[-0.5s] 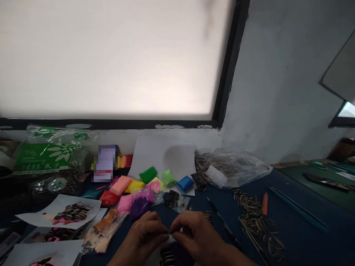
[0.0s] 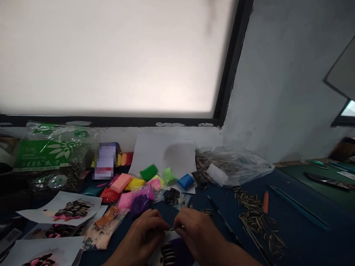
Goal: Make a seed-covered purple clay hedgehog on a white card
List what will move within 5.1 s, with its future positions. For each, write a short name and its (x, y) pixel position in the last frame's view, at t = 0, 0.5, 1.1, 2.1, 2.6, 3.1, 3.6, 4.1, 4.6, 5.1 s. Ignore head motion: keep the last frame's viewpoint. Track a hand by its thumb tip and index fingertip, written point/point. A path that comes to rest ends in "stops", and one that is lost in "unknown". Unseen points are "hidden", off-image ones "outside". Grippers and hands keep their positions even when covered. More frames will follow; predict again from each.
striped sunflower seed: (171, 230) (171, 239) (169, 237) (171, 239) (172, 240) (172, 240) (172, 240) (172, 240) hidden hidden
striped sunflower seed: hidden hidden hidden hidden hidden hidden hidden (184, 225) (178, 232) (173, 240)
left hand: (161, 230)/(170, 236) (160, 233)/(169, 237) (164, 232)/(168, 241) (166, 234)/(165, 245) (166, 233)/(166, 244) (163, 229)/(170, 239) stops
right hand: (181, 228)/(174, 233) (180, 236)/(174, 240) (177, 238)/(170, 241) (174, 246)/(174, 243) (191, 221)/(183, 226) (202, 212)/(197, 219) (198, 212)/(195, 217) (189, 229)/(177, 227) (182, 236)/(173, 240) (184, 242)/(177, 244)

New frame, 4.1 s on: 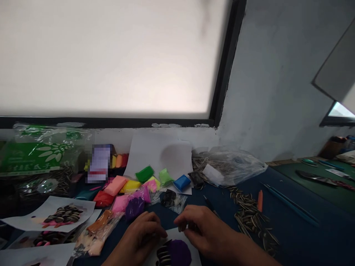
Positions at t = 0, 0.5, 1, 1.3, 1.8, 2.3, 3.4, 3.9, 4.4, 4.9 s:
striped sunflower seed: (180, 226) (174, 234) (169, 242) (168, 242) hidden hidden (168, 237) (168, 239) hidden hidden
right hand: (185, 230)/(173, 229) (178, 238)/(169, 242) (180, 244)/(173, 246) (179, 246)/(173, 248) (176, 245)/(172, 248) (175, 244)/(173, 246) (173, 239)/(166, 237) (171, 238)/(167, 242) (173, 236)/(169, 242) (172, 234)/(172, 243)

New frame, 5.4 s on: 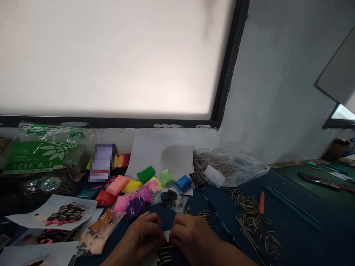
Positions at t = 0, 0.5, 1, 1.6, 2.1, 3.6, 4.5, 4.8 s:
striped sunflower seed: hidden hidden hidden hidden (174, 250) hidden (169, 243) (169, 243)
left hand: (162, 238)/(163, 251) (161, 235)/(167, 241) (163, 233)/(170, 239) (162, 233)/(169, 240) (162, 233)/(169, 239) (163, 233)/(170, 244) (162, 232)/(169, 240) (164, 231)/(169, 240)
right hand: (174, 236)/(174, 243) (195, 209)/(190, 214) (191, 215)/(187, 217) (190, 210)/(187, 214) (182, 249)/(175, 251) (175, 251)/(174, 249) (200, 226)/(194, 228) (204, 218)/(197, 221)

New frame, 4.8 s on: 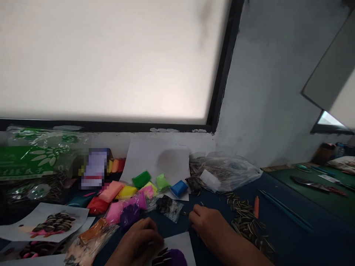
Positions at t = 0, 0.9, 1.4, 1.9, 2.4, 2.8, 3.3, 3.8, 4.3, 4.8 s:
striped sunflower seed: hidden hidden (175, 254) (170, 261) hidden hidden hidden (168, 258) stops
right hand: (200, 224)/(193, 227) (202, 220)/(197, 225) (183, 255)/(176, 256) (177, 264)/(172, 264) (173, 263)/(176, 263) outside/(175, 261) (175, 259)/(176, 258) (199, 226)/(196, 229) (194, 233)/(191, 235) (198, 229)/(194, 230)

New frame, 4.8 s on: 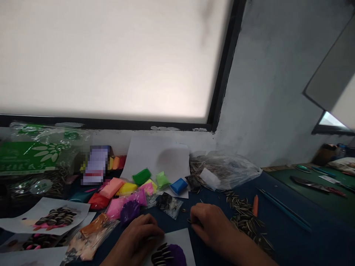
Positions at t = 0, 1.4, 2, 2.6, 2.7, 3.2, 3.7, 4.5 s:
striped sunflower seed: (190, 222) (170, 262) hidden hidden hidden (169, 262) (169, 262) hidden
right hand: (197, 225)/(193, 227) (175, 260)/(173, 261) outside/(175, 261) (169, 257)/(173, 261) (170, 258)/(173, 259) (203, 220)/(201, 229) (203, 224)/(195, 224) outside

